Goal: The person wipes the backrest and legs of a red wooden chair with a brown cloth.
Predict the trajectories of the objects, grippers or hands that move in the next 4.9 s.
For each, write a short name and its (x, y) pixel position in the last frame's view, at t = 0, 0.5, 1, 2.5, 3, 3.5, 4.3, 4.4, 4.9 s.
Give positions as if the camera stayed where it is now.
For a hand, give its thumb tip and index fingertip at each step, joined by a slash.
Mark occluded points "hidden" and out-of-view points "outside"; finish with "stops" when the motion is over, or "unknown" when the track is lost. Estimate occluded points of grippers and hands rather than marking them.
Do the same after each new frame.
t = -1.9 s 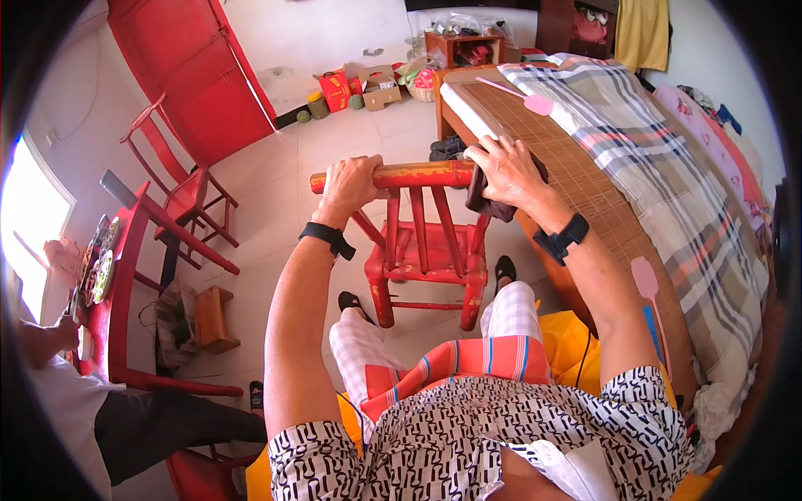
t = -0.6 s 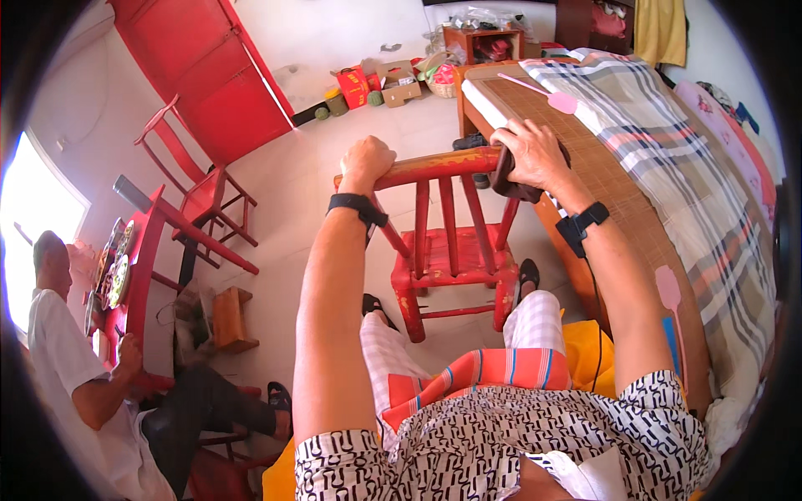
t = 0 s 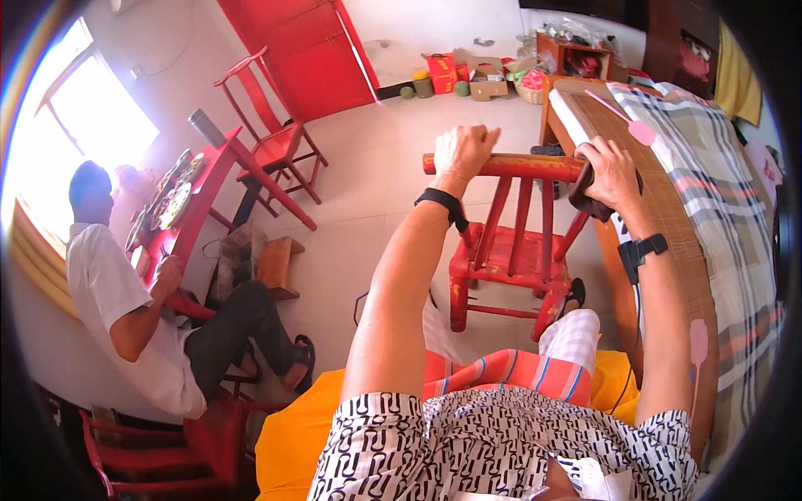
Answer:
brown cloth: (593, 195) (594, 208) (589, 197) (541, 192) (537, 187) (576, 187) (562, 191) (563, 191) (528, 203)
left hand: (497, 131)/(483, 143) (500, 154)/(480, 167) (494, 154)/(481, 165) (498, 152)/(486, 161) (498, 152)/(486, 162) (560, 154)/(554, 147) (566, 202)/(551, 147) (568, 201)/(552, 147) (529, 200)/(524, 163)
right hand: (584, 181)/(582, 157) (589, 195)/(583, 170) (574, 185)/(565, 168) (520, 180)/(523, 162) (513, 182)/(518, 161) (511, 178)/(517, 154) (579, 146)/(598, 165) (579, 145)/(600, 166) (578, 150)/(590, 172)

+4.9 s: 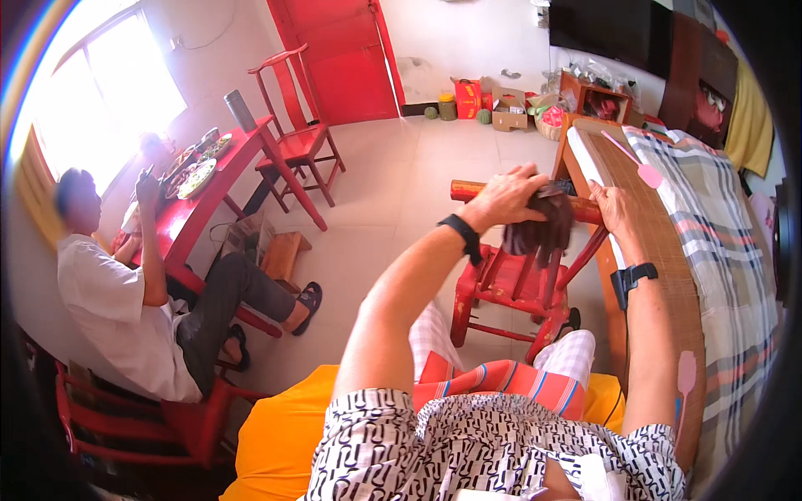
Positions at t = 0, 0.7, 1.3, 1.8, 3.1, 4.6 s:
brown cloth: (541, 223) (489, 207) (492, 201) (492, 198) (545, 233) (449, 203)
left hand: (542, 220)/(541, 186) (484, 205)/(490, 167) (491, 195)/(488, 163) (487, 192)/(486, 163) (547, 224)/(561, 182) (441, 188)/(432, 171)

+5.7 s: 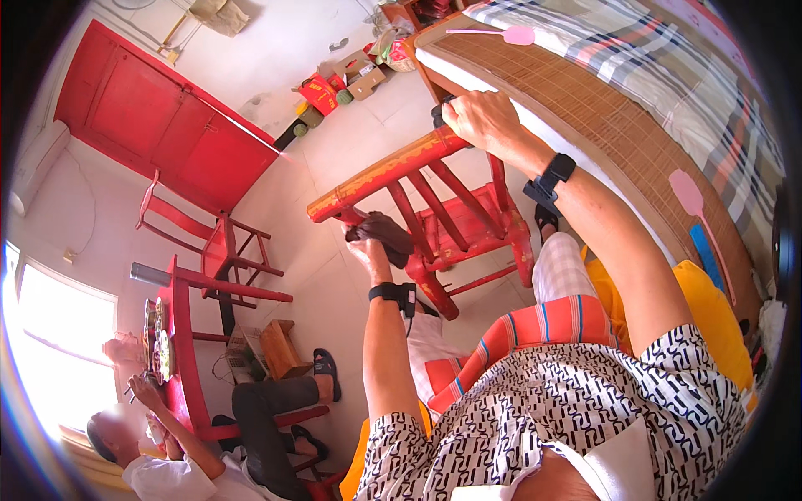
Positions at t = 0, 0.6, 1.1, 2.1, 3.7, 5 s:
small worn red wooden chair with spindle back: (450, 225) (440, 229) (445, 229) (455, 227) (436, 259) (446, 264)
brown cloth: (385, 234) (407, 257) (413, 269) (428, 225) (429, 259) (430, 272)
left hand: (372, 218)/(359, 212) (405, 249)/(399, 249) (410, 264)/(405, 255) (421, 207)/(399, 195) (426, 245)/(410, 247) (429, 253)/(413, 254)
right hand: (443, 106)/(467, 119) (439, 116)/(458, 126) (443, 113)/(462, 129) (447, 102)/(466, 110) (438, 173)/(455, 143) (444, 170)/(459, 142)

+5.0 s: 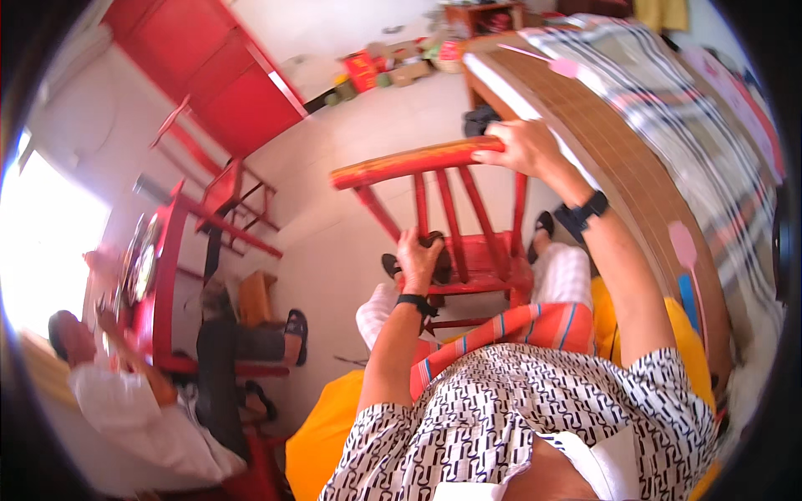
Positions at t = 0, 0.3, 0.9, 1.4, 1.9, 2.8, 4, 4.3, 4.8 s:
small worn red wooden chair with spindle back: (456, 245) (463, 245) (491, 233) (465, 239) (450, 231) (463, 253) (453, 247) stops
brown cloth: (434, 256) (435, 276) (448, 236) (471, 282) (481, 244) (495, 285) (436, 306) (449, 307) (483, 311)
left hand: (437, 238)/(423, 235) (438, 268)/(418, 250) (422, 215)/(413, 211) (466, 289)/(459, 271) (471, 233)/(463, 224) (483, 301)/(487, 285) (436, 298)/(432, 294) (443, 287)/(443, 284) (487, 315)/(482, 309)
right hand: (480, 159)/(498, 141) (476, 161)/(500, 141) (476, 162)/(506, 146) (470, 162)/(499, 145) (469, 165)/(498, 146) (462, 160)/(494, 145) (475, 157)/(498, 140) stops

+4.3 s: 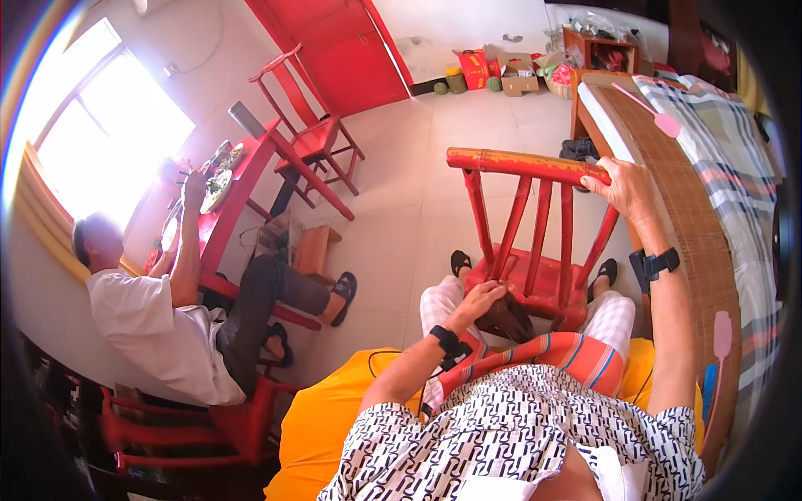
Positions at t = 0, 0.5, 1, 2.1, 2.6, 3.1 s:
small worn red wooden chair with spindle back: (535, 256) (535, 256) (537, 255) (537, 252) (536, 253) (561, 249)
brown cloth: (505, 316) (531, 332) (513, 326) (501, 307) (517, 326) (536, 283)
left hand: (507, 295)/(507, 293) (533, 337)/(530, 329) (531, 317)/(527, 312) (508, 289)/(503, 285) (555, 346)/(556, 341) (538, 255)/(534, 248)

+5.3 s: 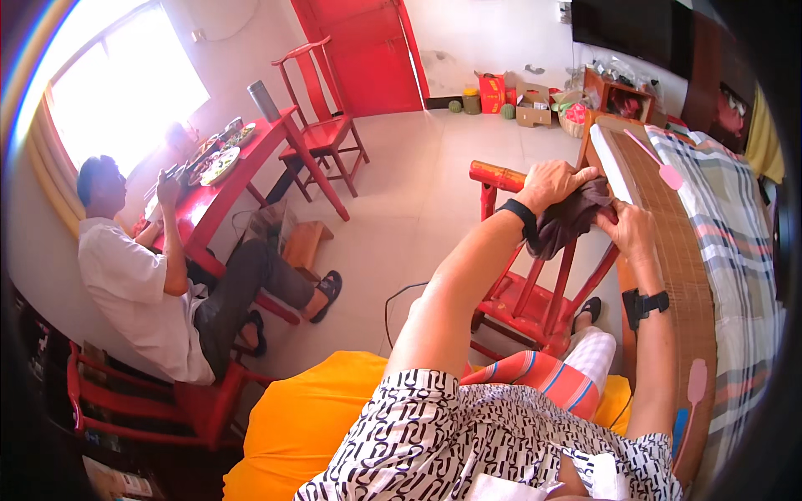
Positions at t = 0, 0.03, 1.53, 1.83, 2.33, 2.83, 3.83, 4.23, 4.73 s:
brown cloth: (571, 217) (570, 216) (580, 235) (597, 237) (585, 217) (583, 215) (580, 215) (566, 216) (554, 215)
left hand: (593, 174)/(566, 185) (594, 171)/(564, 185) (593, 175)/(565, 184) (592, 184)/(563, 192) (572, 169)/(547, 181) (550, 205)/(522, 187) (540, 201)/(506, 188) stops
right hand: (589, 216)/(610, 210) (590, 216)/(611, 210) (599, 230)/(599, 205) (616, 235)/(618, 210) (606, 209)/(602, 182) (598, 204)/(594, 177) (598, 206)/(592, 180) (567, 207)/(564, 178) (555, 206)/(553, 176)

